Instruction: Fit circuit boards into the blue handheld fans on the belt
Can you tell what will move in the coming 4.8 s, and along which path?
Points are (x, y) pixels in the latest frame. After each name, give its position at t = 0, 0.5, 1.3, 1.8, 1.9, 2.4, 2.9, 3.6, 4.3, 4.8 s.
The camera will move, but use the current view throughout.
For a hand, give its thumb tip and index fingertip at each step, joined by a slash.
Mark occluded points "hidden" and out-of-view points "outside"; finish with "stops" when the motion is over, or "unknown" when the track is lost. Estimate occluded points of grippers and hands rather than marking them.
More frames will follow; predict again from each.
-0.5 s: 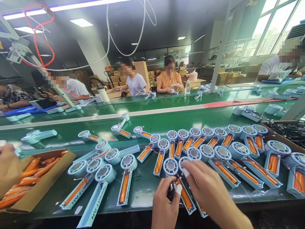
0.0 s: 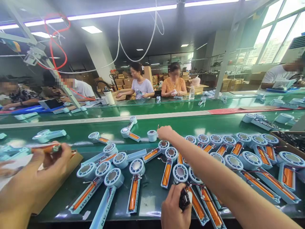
black circuit board: (184, 198) (179, 196) (172, 185) (173, 190) (176, 184) (177, 192) (187, 195) (176, 195) (168, 197) (170, 201)
blue handheld fan with orange battery: (188, 190) (188, 190) (188, 190) (188, 190) (188, 190) (186, 178) (190, 192) (194, 195) (190, 191) (190, 192)
blue handheld fan with orange battery: (154, 135) (168, 134) stops
left hand: (183, 202)/(187, 187) (182, 192)/(185, 187) (178, 179)/(177, 174) (177, 182)/(176, 179) (181, 181)/(180, 174) (183, 189)/(182, 184) (184, 197)/(188, 191) (185, 191)/(184, 195) (182, 192)/(179, 194) (184, 194)/(182, 198)
right hand: (154, 137)/(155, 132) (192, 149)/(190, 153) (181, 197)/(179, 180) (214, 197)/(203, 182) (217, 198)/(205, 183) (188, 180)/(182, 180) (196, 187)/(186, 186) (200, 187)/(193, 187) (188, 201)/(177, 192) (188, 196)/(180, 198)

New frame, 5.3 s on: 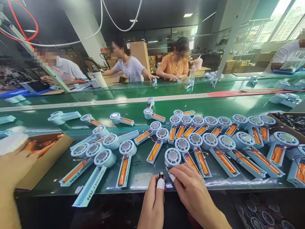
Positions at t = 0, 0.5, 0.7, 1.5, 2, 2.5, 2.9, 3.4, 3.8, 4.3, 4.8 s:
black circuit board: (161, 177) (165, 176) (165, 177) (167, 180) (153, 179) (156, 177) (155, 175) (160, 176) (162, 176) (159, 176) (156, 177)
blue handheld fan with orange battery: (176, 170) (177, 179) stops
left hand: (159, 181)/(160, 174) (164, 182)/(170, 178) (164, 186)/(169, 179) (164, 183)/(173, 185) (161, 178)/(161, 174) (165, 173)/(164, 169) (163, 172)/(163, 169) (159, 180)/(165, 176) (157, 183)/(165, 178) (157, 183)/(161, 173) (156, 181)/(157, 172)
right hand: (175, 175)/(167, 176) (175, 176)/(171, 183) (175, 178)/(171, 185) (175, 178)/(165, 178) (173, 175)/(165, 177) (171, 175)/(162, 173) (173, 172)/(166, 170) (171, 174)/(163, 175) (171, 173)/(163, 175) (182, 172)/(174, 166) (183, 175)/(176, 177)

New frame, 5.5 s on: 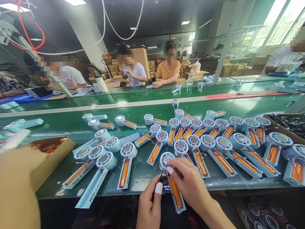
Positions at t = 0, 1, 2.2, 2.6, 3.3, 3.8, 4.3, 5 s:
black circuit board: (163, 179) (158, 179) (158, 184) (161, 183) (158, 187) (156, 189) (155, 189) (159, 188)
left hand: (159, 185)/(161, 175) (162, 184)/(163, 183) (158, 186)/(158, 180) (156, 193)/(161, 182) (160, 189)/(163, 183) (156, 191)/(159, 176) (149, 202)/(165, 183) (155, 193)/(158, 183)
right hand: (173, 168)/(165, 167) (171, 187)/(160, 181) (171, 178)/(164, 182) (168, 179)/(164, 184) (169, 180)/(162, 182) (175, 186)/(167, 180) (166, 178)/(163, 174) (168, 184)/(162, 186)

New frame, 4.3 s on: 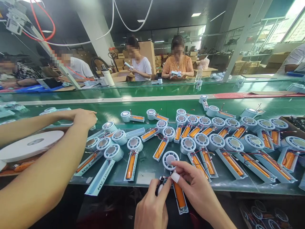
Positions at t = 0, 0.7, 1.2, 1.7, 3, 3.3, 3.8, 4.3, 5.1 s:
black circuit board: (161, 183) (166, 183) (169, 182) (169, 182) (165, 184) (163, 187) hidden hidden hidden
left hand: (156, 195)/(171, 179) (162, 187)/(165, 178) (163, 192)/(168, 179) (163, 191)/(170, 178) (165, 186)/(168, 177) (165, 185)/(167, 177) (162, 192)/(169, 179) (163, 189)/(172, 179) (163, 187)/(171, 182)
right hand: (173, 173)/(170, 169) (175, 180)/(169, 181) (179, 178)/(168, 167) (176, 179)/(164, 166) (180, 179)/(162, 167) (179, 180)/(161, 169) (170, 183)/(159, 170) (171, 183)/(159, 171) (175, 179)/(167, 184)

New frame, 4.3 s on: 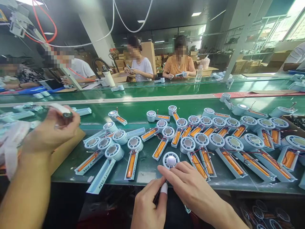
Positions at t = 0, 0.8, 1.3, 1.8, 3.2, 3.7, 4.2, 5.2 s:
black circuit board: hidden hidden (195, 196) (199, 202) (189, 194) (190, 192) (190, 190) (189, 187)
blue handheld fan with orange battery: (176, 179) (176, 179) (178, 182) hidden (183, 191) (182, 185) (181, 181) (184, 178)
left hand: (162, 188)/(171, 178) (162, 186)/(170, 181) (162, 179)/(170, 178) unknown
right hand: (171, 181)/(158, 170) (175, 178)/(166, 183) (177, 179)/(175, 174) (186, 179)/(183, 172) (192, 196)/(197, 221) (193, 193)/(191, 206) unknown

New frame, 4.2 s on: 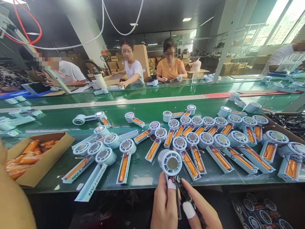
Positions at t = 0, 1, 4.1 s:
black circuit board: (180, 188) (180, 185) (164, 174)
blue handheld fan with orange battery: (172, 181) (174, 177) (164, 165)
left hand: (170, 182)/(166, 173) (176, 192)/(175, 178) (176, 182)/(175, 172)

